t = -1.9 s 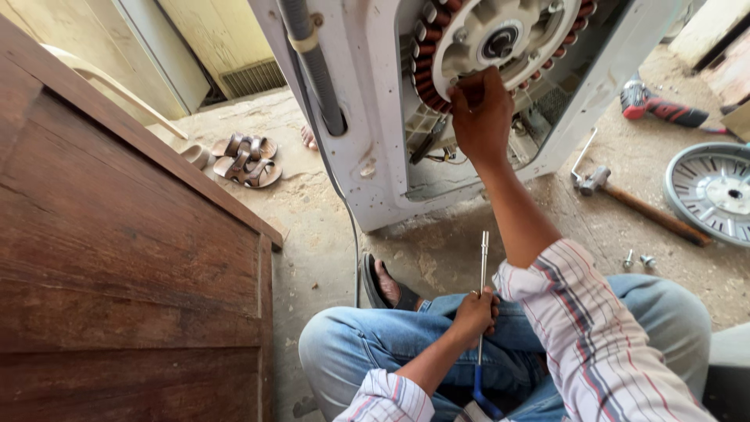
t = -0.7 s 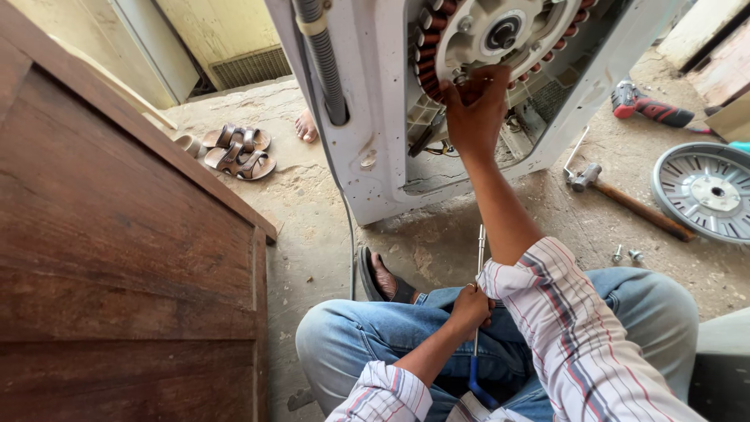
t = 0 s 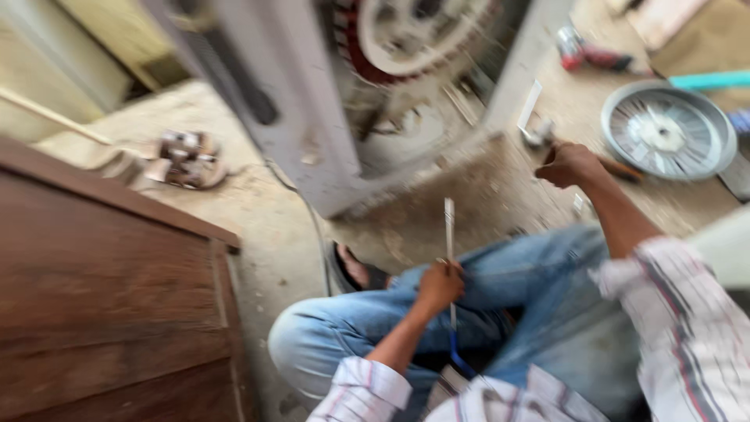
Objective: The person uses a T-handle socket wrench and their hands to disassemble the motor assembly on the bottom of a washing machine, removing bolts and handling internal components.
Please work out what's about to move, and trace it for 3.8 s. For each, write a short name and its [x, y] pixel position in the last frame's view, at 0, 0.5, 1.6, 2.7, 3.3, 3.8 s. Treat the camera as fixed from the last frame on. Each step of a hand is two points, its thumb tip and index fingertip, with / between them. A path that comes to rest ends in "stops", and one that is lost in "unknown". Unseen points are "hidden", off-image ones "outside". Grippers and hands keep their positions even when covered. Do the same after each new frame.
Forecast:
T-handle socket wrench with blue grip: [451, 285] [462, 272] [487, 144] [486, 128] [491, 126] [439, 112]
small silver bolt: [502, 144] [571, 194] hidden hidden hidden hidden
left hand: [455, 265]/[457, 272] [466, 254]/[466, 264] [675, 216]/[656, 218] [708, 192]/[650, 227] outside/[701, 234] [497, 232]/[531, 273]
right hand: [536, 175]/[549, 175] [557, 158]/[559, 155] [570, 215]/[542, 187] [536, 190]/[517, 168] [496, 264]/[496, 224] [516, 215]/[534, 176]

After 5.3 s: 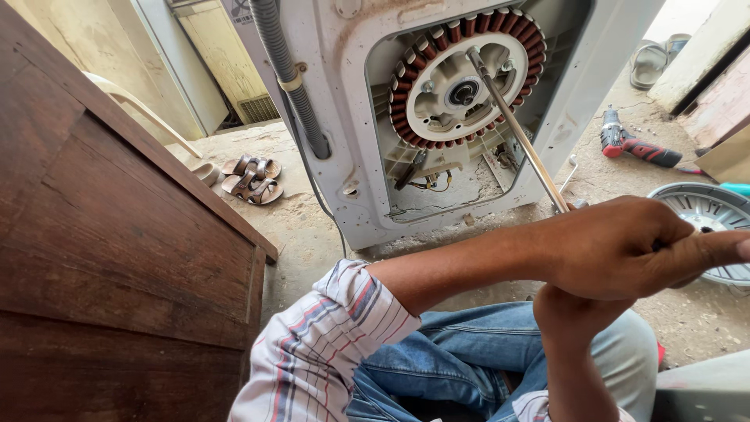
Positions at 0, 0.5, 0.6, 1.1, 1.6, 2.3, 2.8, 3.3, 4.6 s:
T-handle socket wrench with blue grip: [533, 158] [522, 154] [519, 157] [518, 166] [572, 162] [565, 163] [560, 156] [585, 150] [556, 186]
left hand: [725, 248]/[642, 290] [713, 206]/[654, 266] [690, 217]/[653, 257] [595, 257]/[613, 270] outside/[702, 276] outside/[705, 266] [743, 261]/[731, 258] [649, 222]/[656, 253] [678, 247]/[629, 283]
right hand: [558, 257]/[612, 244] [548, 253]/[549, 236] [546, 266]/[544, 251] [569, 245]/[586, 221] [590, 233]/[621, 208] [602, 231]/[600, 225] [615, 232]/[600, 243] [604, 259]/[626, 222] [567, 249]/[609, 240]

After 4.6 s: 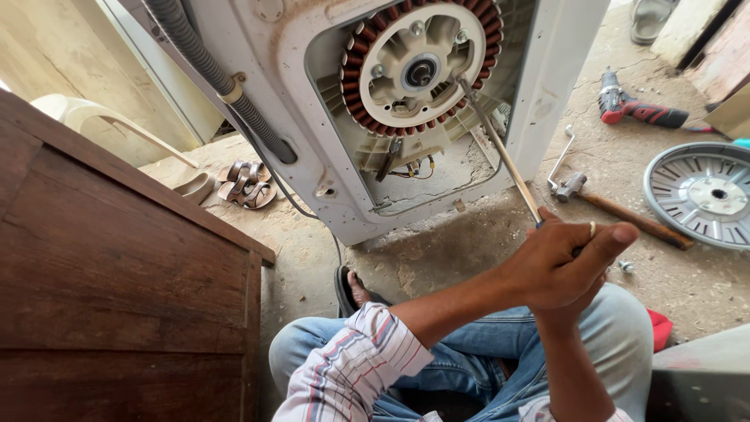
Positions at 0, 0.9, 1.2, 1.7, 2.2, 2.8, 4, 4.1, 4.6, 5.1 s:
T-handle socket wrench with blue grip: [513, 173] [511, 167] [508, 165] [508, 152] [495, 195] [487, 156] [491, 131] [500, 138] [503, 157] [509, 145]
left hand: [624, 237]/[585, 274] [683, 218]/[634, 259] [679, 199]/[636, 254] [525, 216]/[546, 230] [523, 251]/[541, 268] [470, 98]/[475, 101] [472, 77]/[495, 88] [486, 83]/[507, 91] [474, 88]/[502, 83] [462, 83]/[488, 71]
right hand: [536, 237]/[578, 225] [553, 233]/[554, 220] [532, 220]/[539, 204] [531, 203]/[539, 168] [533, 244]/[544, 234] [498, 215]/[522, 201] [508, 217]/[533, 206] [513, 220]/[556, 193] [570, 268]/[559, 250] [506, 276]/[536, 261]

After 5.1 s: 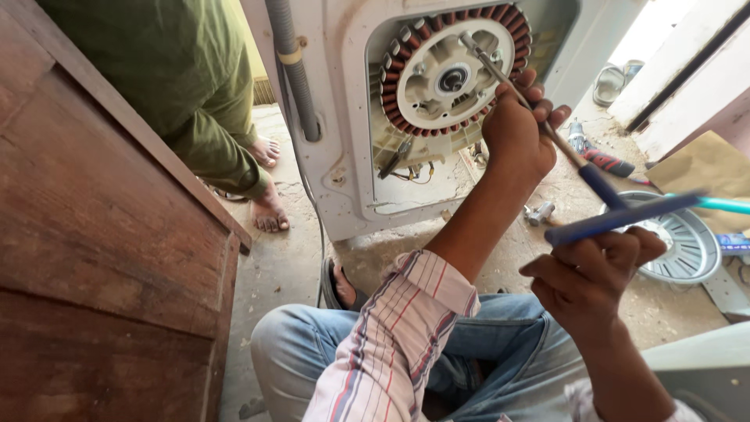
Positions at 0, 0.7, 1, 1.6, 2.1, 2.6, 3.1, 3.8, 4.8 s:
T-handle socket wrench with blue grip: [553, 136] [533, 151] [530, 150] [525, 173] [413, 316] [430, 193] [449, 187] [452, 170] [478, 172]
left hand: [502, 85]/[529, 77] [510, 70]/[518, 73] [512, 66]/[515, 73] [501, 91]/[518, 83] [412, 257]/[428, 257] [419, 114]/[441, 105] [431, 107]/[452, 101] [428, 101]/[450, 97] [434, 97]/[456, 93]
right hand: [553, 244]/[586, 227] [617, 283]/[633, 281] [594, 283]/[622, 285] [591, 285]/[569, 277] [444, 98]/[450, 101] [521, 236]/[448, 227] [498, 255]/[471, 233] [451, 235]/[456, 199] [541, 276]/[562, 255]

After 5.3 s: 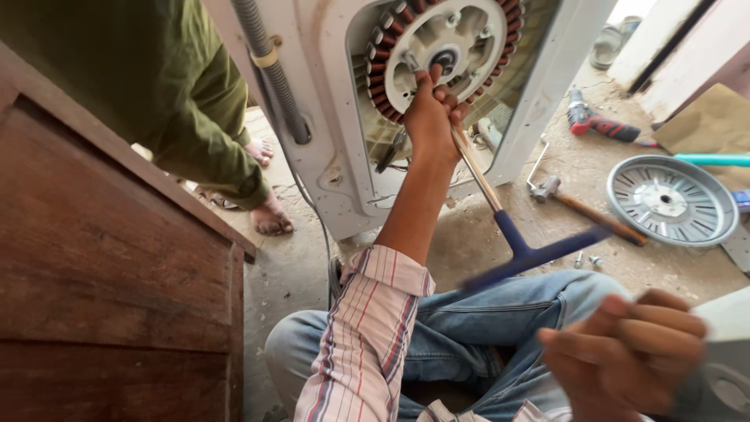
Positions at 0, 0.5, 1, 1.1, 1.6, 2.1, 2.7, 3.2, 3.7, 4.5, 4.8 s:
T-handle socket wrench with blue grip: [472, 168] [515, 190] [539, 139] [541, 135] [559, 130] [580, 138] [576, 138] [567, 144] [565, 155] [543, 174] [541, 173]
left hand: [420, 77]/[440, 73] [474, 87]/[496, 91] [496, 55]/[517, 57] [496, 55]/[517, 57] [546, 69]/[559, 66] [528, 63]/[549, 59] [518, 58]/[543, 57] [520, 59]/[541, 58] [524, 68]/[545, 70] [508, 103]/[523, 98] [504, 104]/[516, 101]
right hand: [578, 294]/[558, 334] [602, 276]/[543, 238] [593, 208]/[568, 181] [600, 204]/[570, 182] [649, 189]/[659, 170] [674, 217]/[624, 204] [680, 228]/[606, 235] [655, 248]/[620, 280] [579, 287]/[564, 277] [571, 235]/[582, 214] [582, 232]/[579, 211]

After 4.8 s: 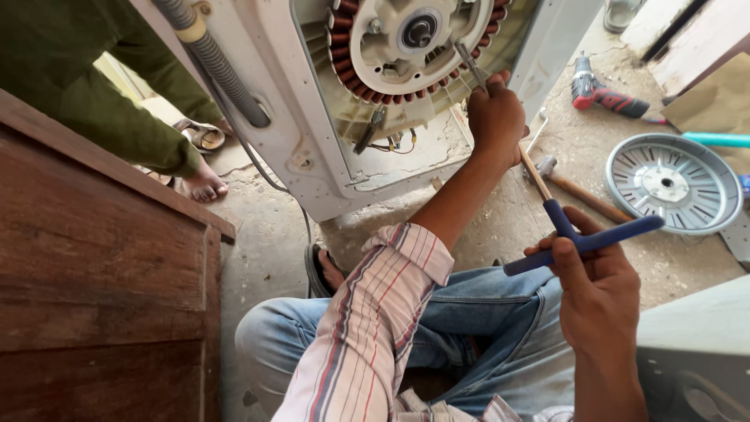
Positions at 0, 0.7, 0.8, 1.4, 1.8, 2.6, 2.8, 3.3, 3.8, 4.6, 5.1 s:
T-handle socket wrench with blue grip: [530, 168] [537, 143] [538, 143] [540, 166] [533, 163] [528, 167] [531, 165] [535, 169] [532, 171] [519, 171] [446, 279]
left hand: [494, 81]/[510, 77] [520, 95]/[538, 90] [520, 98]/[536, 92] [517, 111]/[537, 100] [515, 112]/[535, 104] [511, 112]/[530, 104] [513, 113]/[529, 103] [515, 112]/[532, 105] [510, 92]/[520, 101] [487, 95]/[511, 88] [445, 225]/[460, 232]
right hand: [566, 243]/[567, 216] [622, 260]/[629, 243] [599, 251]/[620, 230] [583, 288]/[579, 266] [585, 255]/[578, 233] [581, 258]/[568, 232] [593, 253]/[571, 228] [576, 254]/[601, 222] [589, 269]/[590, 249] [680, 264]/[691, 253] [471, 69]/[482, 70]

